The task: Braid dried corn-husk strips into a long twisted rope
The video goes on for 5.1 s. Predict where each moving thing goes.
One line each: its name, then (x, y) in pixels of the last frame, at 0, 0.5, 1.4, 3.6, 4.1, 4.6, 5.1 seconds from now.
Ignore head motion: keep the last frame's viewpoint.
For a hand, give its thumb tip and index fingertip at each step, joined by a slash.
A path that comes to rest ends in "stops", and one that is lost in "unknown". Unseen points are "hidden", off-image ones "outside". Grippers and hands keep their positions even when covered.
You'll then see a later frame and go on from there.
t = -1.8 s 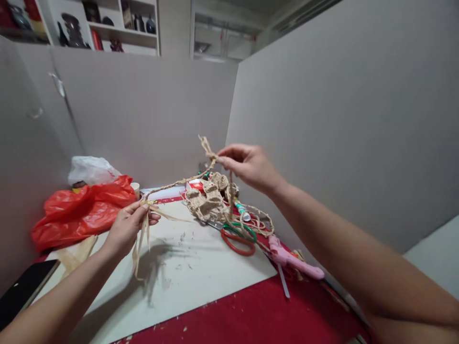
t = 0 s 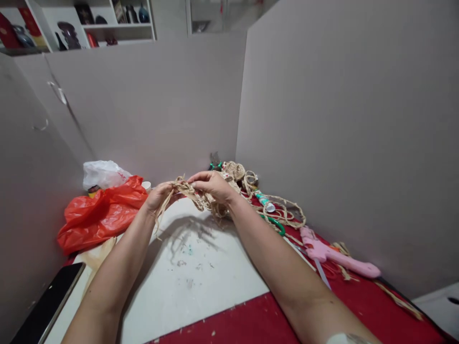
braided corn-husk rope: (182, 186) (186, 195) (187, 197) (214, 126) (199, 201) (200, 202) (227, 151)
left hand: (175, 189)/(182, 185) (183, 193)/(186, 194) (178, 191)/(184, 189) (166, 199)/(169, 202) unknown

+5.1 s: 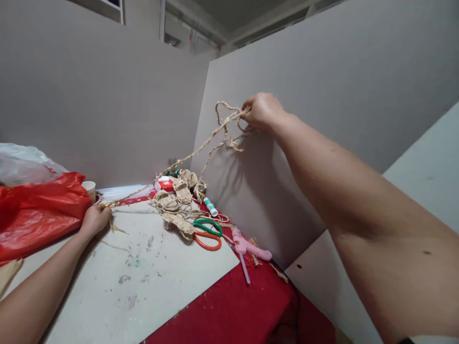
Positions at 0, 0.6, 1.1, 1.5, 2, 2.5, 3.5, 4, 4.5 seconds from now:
braided corn-husk rope: (185, 159) (208, 163) (193, 160) (135, 206) (135, 208) (136, 207) (136, 207) (134, 200) (131, 193)
small woven husk sandal: (179, 226) (179, 226) (179, 226) (182, 229) (189, 206) (188, 188) (187, 178) (194, 169) (186, 198)
right hand: (240, 119)/(241, 114) (235, 102)/(231, 102) (214, 134)/(213, 133) (175, 222)/(179, 214) (193, 201)/(192, 193) (194, 188)/(195, 181) (192, 178)/(192, 169) (199, 169)/(201, 164) (168, 209)/(171, 205)

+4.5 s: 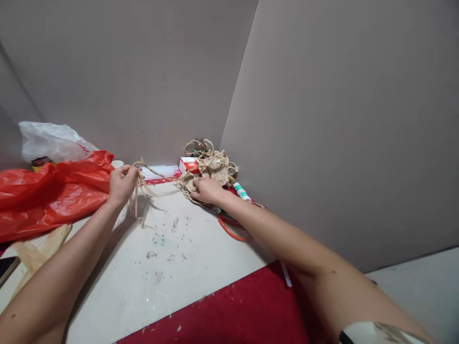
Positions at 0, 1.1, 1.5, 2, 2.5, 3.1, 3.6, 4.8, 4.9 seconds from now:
braided corn-husk rope: (154, 173) (183, 195) (170, 215) (166, 209) (184, 205) (195, 203) (190, 207) (193, 206) (193, 205)
small woven husk sandal: (189, 183) (192, 189) (192, 189) (185, 188) (177, 187) (174, 198) stops
left hand: (137, 172)/(139, 175) (182, 201)/(185, 204) (163, 233)/(167, 241) (161, 229)/(166, 238) (190, 216)/(188, 227) (182, 227)/(188, 231) (183, 226)/(188, 226) (185, 227)/(186, 234) (184, 222)/(184, 233)
right hand: (193, 192)/(195, 188) (205, 194)/(195, 193) (190, 210)/(184, 209) (182, 200)/(182, 200) (191, 195)/(194, 202) (198, 199)/(201, 201) (189, 209)/(190, 208) (194, 199)/(203, 204) (196, 189)/(203, 196)

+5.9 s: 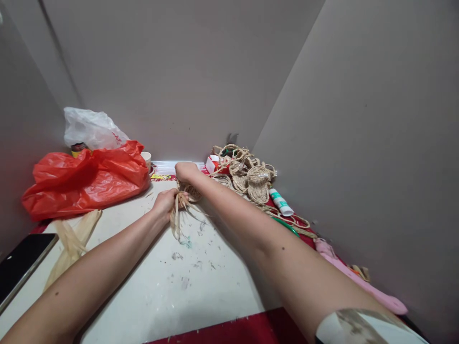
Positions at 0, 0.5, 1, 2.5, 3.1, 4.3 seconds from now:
small woven husk sandal: (189, 190) (192, 189) (190, 169) (249, 149) stops
left hand: (180, 194)/(185, 192) (182, 198)/(187, 196) (183, 198)/(188, 199) (181, 200)/(181, 203) (186, 205)/(183, 207) (186, 204)/(178, 209)
right hand: (180, 178)/(178, 174) (182, 180)/(181, 177) (192, 161)/(189, 155) (185, 205)/(183, 202) (184, 202)/(189, 204) (184, 203)/(187, 204)

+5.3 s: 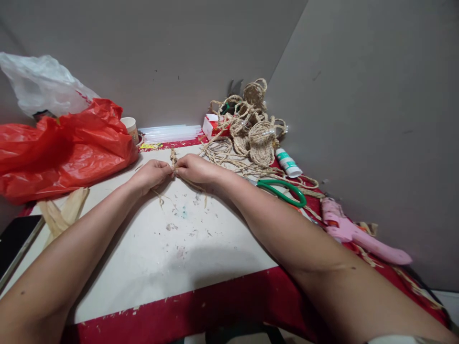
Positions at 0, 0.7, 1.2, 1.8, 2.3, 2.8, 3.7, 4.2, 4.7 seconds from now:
dried corn-husk strip: (53, 216) (53, 216) (53, 216) (53, 216) (56, 227) (48, 248) (153, 199) (166, 208) (168, 201)
left hand: (176, 171)/(173, 178) (175, 173)/(167, 178) (174, 174)/(169, 177) (170, 177)/(168, 182) (106, 186)/(99, 192) (51, 219)/(37, 222) (166, 176)/(160, 175) (175, 182)/(166, 175) (171, 174)/(166, 170)
right hand: (178, 173)/(178, 179) (172, 191)/(178, 196) (169, 170)/(177, 177) (170, 172)/(179, 176) (172, 173)/(179, 178) (171, 175)/(179, 179) (170, 170)/(182, 171) stops

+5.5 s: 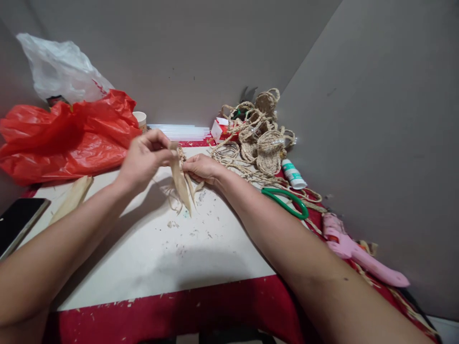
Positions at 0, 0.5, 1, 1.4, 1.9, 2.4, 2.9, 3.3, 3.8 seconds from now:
dried corn-husk strip: (180, 181) (60, 224) (66, 198) stops
left hand: (172, 153)/(164, 147) (96, 180)/(92, 179) (180, 179)/(169, 179) (181, 173)/(173, 176) (181, 174)/(178, 167) (179, 167)/(182, 177) (182, 169)/(181, 173) (178, 171)/(177, 171) (183, 176)/(182, 170)

